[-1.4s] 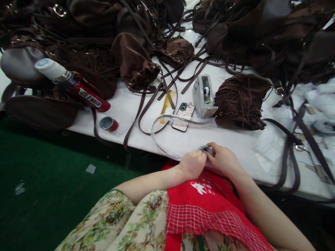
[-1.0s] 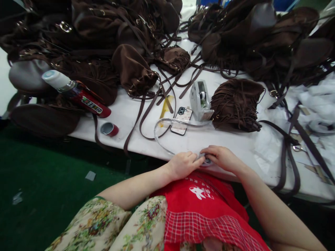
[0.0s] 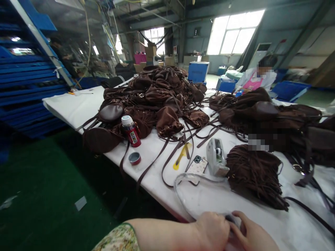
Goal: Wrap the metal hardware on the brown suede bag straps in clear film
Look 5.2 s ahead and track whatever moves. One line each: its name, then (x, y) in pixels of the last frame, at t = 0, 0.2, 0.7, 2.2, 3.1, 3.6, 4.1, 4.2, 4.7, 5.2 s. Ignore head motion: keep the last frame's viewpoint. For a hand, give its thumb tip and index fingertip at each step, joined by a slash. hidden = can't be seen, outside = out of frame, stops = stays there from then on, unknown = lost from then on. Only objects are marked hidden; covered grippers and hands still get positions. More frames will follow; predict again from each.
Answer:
film-wrapped coiled strap: (232, 221) (236, 220) (234, 230) (229, 222) (229, 218) (229, 224) (236, 218) (236, 220) (242, 221) (244, 233)
left hand: (227, 239)/(225, 233) (229, 234)/(231, 231) (226, 233)/(228, 232) (223, 231)/(224, 228) (227, 231)/(225, 228) (223, 231)/(224, 220) (238, 240)/(232, 233) (234, 238)/(232, 228) (242, 240)/(235, 230) (238, 236)/(236, 226)
right hand: (232, 220)/(229, 215) (236, 220)/(232, 216) (236, 224)/(229, 218) (233, 222)/(227, 207) (232, 216)/(231, 210) (232, 221)/(223, 211) (237, 224)/(234, 212) (237, 224)/(231, 211) (243, 224)/(240, 214) (247, 227)/(236, 217)

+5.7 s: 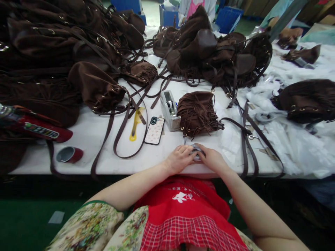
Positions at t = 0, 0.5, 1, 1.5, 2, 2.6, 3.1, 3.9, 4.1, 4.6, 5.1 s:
film-wrapped coiled strap: (196, 153) (193, 153) (193, 151) (197, 137) (192, 132) (193, 136) (196, 140) (191, 146) (192, 150) stops
small brown card: hidden hidden hidden hidden (269, 140) (197, 146) (199, 151) (196, 148) (195, 149) (196, 153) (197, 153)
left hand: (194, 162)/(195, 155) (186, 156)/(196, 154) (184, 155)/(192, 155) (195, 145)/(195, 146) (191, 137)/(191, 139) (193, 144)/(193, 144) (195, 146)/(195, 147) (194, 152)/(190, 133) (194, 156)/(191, 134) (195, 159)/(192, 154) (196, 157)/(194, 155)
right hand: (197, 152)/(195, 146) (196, 151)/(191, 144) (220, 141)/(217, 143) (259, 148)/(255, 147) (272, 132)/(263, 133) (194, 141)/(195, 143) (198, 148)/(198, 146) (194, 148)/(196, 148) (192, 154)/(194, 148) (192, 154)/(195, 156) (196, 153)/(197, 154)

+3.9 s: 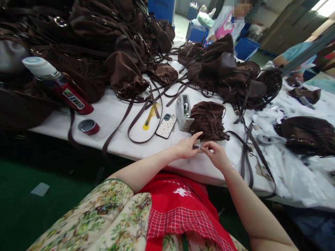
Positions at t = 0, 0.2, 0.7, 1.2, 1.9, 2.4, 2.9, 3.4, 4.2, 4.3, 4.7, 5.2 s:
left hand: (201, 152)/(200, 135) (199, 155)/(200, 136) (200, 158)/(197, 154) (201, 157)/(198, 156) (201, 149)/(199, 154) (200, 153)/(201, 155) (200, 153)/(201, 155) (201, 155)/(203, 153) (202, 151)/(203, 153) (201, 151)/(204, 153) (202, 147)/(202, 151) (199, 148)/(200, 149)
right hand: (202, 148)/(203, 149) (199, 153)/(201, 148) (198, 154)/(200, 156) (202, 153)/(202, 155) (208, 153)/(201, 147) (188, 116)/(188, 119) (190, 118)/(190, 122) (187, 125)/(189, 128) (204, 152)/(203, 156) (204, 151)/(203, 156) (202, 154)/(200, 154) (200, 152)/(199, 155)

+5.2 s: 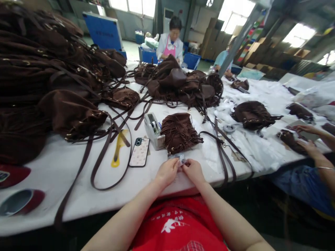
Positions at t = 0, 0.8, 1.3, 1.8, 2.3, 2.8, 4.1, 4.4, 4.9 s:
film-wrapped coiled strap: (178, 162) (173, 154) (175, 148) (177, 150) stops
short brown strap with gold clasp: (211, 135) (215, 135) (201, 160) (200, 163) stops
left hand: (178, 162)/(180, 162) (175, 159)/(179, 155) (177, 155)/(178, 149) (185, 167)/(188, 161) (181, 173)/(185, 169) (181, 173)/(186, 170) (188, 175)/(191, 174) (193, 177)/(195, 177) (190, 178)/(194, 178)
right hand: (182, 165)/(182, 168) (225, 143)/(223, 142) (201, 179)/(198, 174) (210, 165)/(207, 163) (210, 138)/(210, 135) (227, 122)/(224, 126) (214, 124)/(213, 126) (246, 143)/(247, 143) (247, 145)/(249, 148)

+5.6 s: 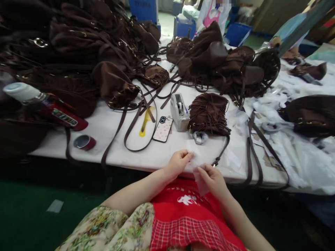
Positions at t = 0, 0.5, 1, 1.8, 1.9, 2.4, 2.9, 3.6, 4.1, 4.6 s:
short brown strap with gold clasp: (221, 153) (219, 155) (219, 153) (220, 156) (221, 156) (223, 157) (221, 157) (219, 156) (211, 158) (212, 160)
small piece of clear film: (198, 174) (180, 163) (188, 170) (198, 175) (199, 176) (197, 177) (201, 173) (198, 173) (194, 172) (195, 172)
left hand: (196, 153)/(194, 160) (185, 152)/(183, 154) (191, 171)/(186, 175) (204, 174)/(197, 176) (206, 175)/(198, 176) (207, 176)/(197, 177) (210, 173)/(199, 174) (210, 167)/(205, 172) (204, 168)/(199, 170) (201, 168)/(203, 169)
right hand: (198, 170)/(198, 176) (215, 166)/(214, 170) (214, 159)/(213, 162) (218, 159)/(215, 160) (220, 159)/(216, 160) (223, 159)/(220, 160) (220, 160)/(217, 161) (215, 160)/(212, 163) (200, 116)/(198, 117) unknown

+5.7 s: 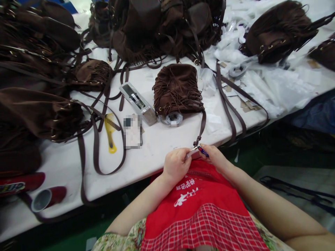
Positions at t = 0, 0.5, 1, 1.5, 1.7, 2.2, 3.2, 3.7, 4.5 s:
short brown strap with gold clasp: (200, 135) (199, 134) (199, 134) (199, 132) (191, 143) (188, 133) (191, 134) stops
blue lighter: (204, 151) (204, 152) (203, 152) (205, 147) (194, 116) (145, 103) stops
small piece of clear film: (192, 152) (192, 152) (192, 151) (188, 151) (183, 162) (177, 157) (178, 160) (178, 160) (180, 158)
left hand: (187, 156)/(191, 153) (186, 156)/(190, 153) (186, 156)/(189, 152) (186, 154)/(188, 154) (186, 150)/(187, 156) (181, 149)/(182, 154) (185, 146)/(188, 149) (185, 145)/(189, 153) (186, 144)/(190, 149)
right hand: (200, 143)/(206, 158) (200, 143)/(207, 158) (200, 143)/(206, 159) (202, 141)/(204, 154) (186, 120)/(185, 123) (157, 94)/(167, 107) (196, 125)/(197, 124) (197, 126)/(197, 125) (197, 129)/(195, 129)

